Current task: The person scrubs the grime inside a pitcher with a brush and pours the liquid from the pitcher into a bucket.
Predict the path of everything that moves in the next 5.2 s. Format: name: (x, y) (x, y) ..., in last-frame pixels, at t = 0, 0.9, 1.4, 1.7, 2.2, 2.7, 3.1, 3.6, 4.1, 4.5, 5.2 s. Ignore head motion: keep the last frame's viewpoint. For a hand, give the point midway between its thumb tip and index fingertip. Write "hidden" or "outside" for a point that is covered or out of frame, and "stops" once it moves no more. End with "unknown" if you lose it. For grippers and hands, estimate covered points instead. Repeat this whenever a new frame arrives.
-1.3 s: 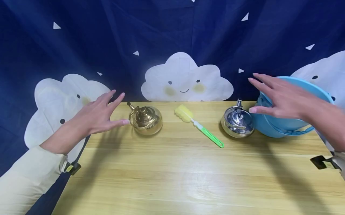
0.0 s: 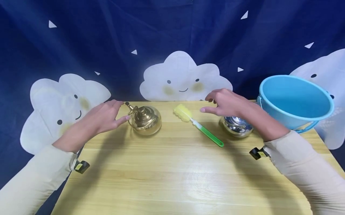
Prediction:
gold metal pitcher: (146, 121) (146, 121) (146, 121) (145, 121) (145, 121) (144, 121) (143, 121) (144, 122) (148, 124) (150, 126) (157, 130)
gold pitcher lid: (144, 115) (144, 115) (144, 115) (144, 115) (143, 115) (143, 115) (143, 115) (144, 116) (146, 118) (150, 120) (156, 124)
left hand: (124, 109) (129, 110) (128, 111) (126, 111) (131, 110) (130, 109) (130, 111) (129, 113) (132, 116) (135, 119) (141, 124)
right hand: (203, 106) (178, 117) (163, 121) (158, 124) (153, 122) (152, 122) (152, 123) (154, 122) (159, 123) (163, 124) (172, 127)

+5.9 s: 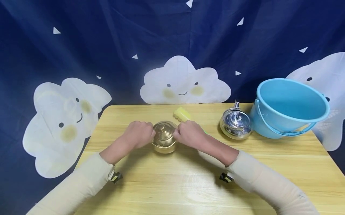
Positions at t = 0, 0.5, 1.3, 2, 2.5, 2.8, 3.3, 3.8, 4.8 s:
gold metal pitcher: (164, 138) (168, 141) (175, 144) (179, 145) stops
gold pitcher lid: (164, 131) (168, 134) (175, 137) (179, 138) stops
left hand: (148, 132) (152, 136) (159, 140) (162, 140) (163, 140) (161, 140) (162, 144) stops
right hand: (180, 135) (183, 137) (191, 140) (195, 140) (190, 133) (183, 132) (177, 135) stops

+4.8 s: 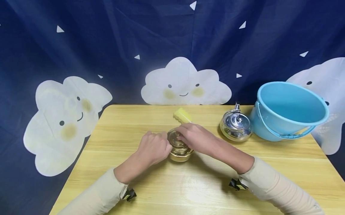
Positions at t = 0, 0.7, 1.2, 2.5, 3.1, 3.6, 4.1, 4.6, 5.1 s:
gold pitcher lid: (178, 139) (179, 136) (181, 127) (180, 116) (171, 121) (170, 125) stops
right hand: (175, 134) (178, 131) (180, 124) (179, 113) (169, 120) (167, 123) stops

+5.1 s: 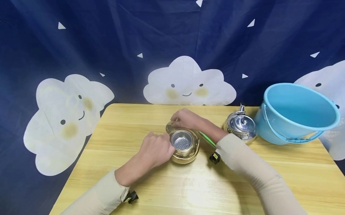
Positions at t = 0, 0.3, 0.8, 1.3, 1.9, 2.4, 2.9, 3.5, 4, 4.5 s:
steel strainer cup: (182, 141) (182, 141) (182, 141) (182, 141) (181, 141) (182, 141) (182, 139) (183, 136) (187, 130) (195, 122)
right hand: (171, 125) (175, 126) (178, 128) (179, 134) (181, 133) (180, 132) (182, 132) (182, 127) (187, 120) (195, 113)

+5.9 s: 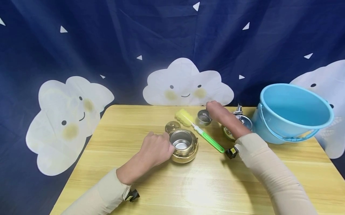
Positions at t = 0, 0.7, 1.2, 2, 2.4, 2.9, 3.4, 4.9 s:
right hand: (211, 112) (210, 113) (210, 112) (209, 119) (205, 128) (203, 134) (203, 137) (205, 131)

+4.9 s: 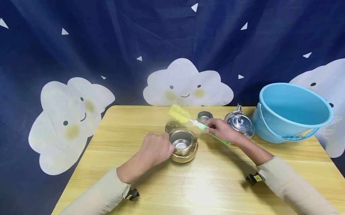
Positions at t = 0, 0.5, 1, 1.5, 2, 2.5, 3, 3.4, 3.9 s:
yellow sponge brush with green handle: (201, 125) (206, 124) (210, 127) (212, 131) (204, 128) (194, 131) (188, 127) (186, 129) (183, 128)
right hand: (205, 131) (212, 128) (219, 129) (219, 131) (214, 127) (203, 126) (187, 130) (183, 131) (181, 133)

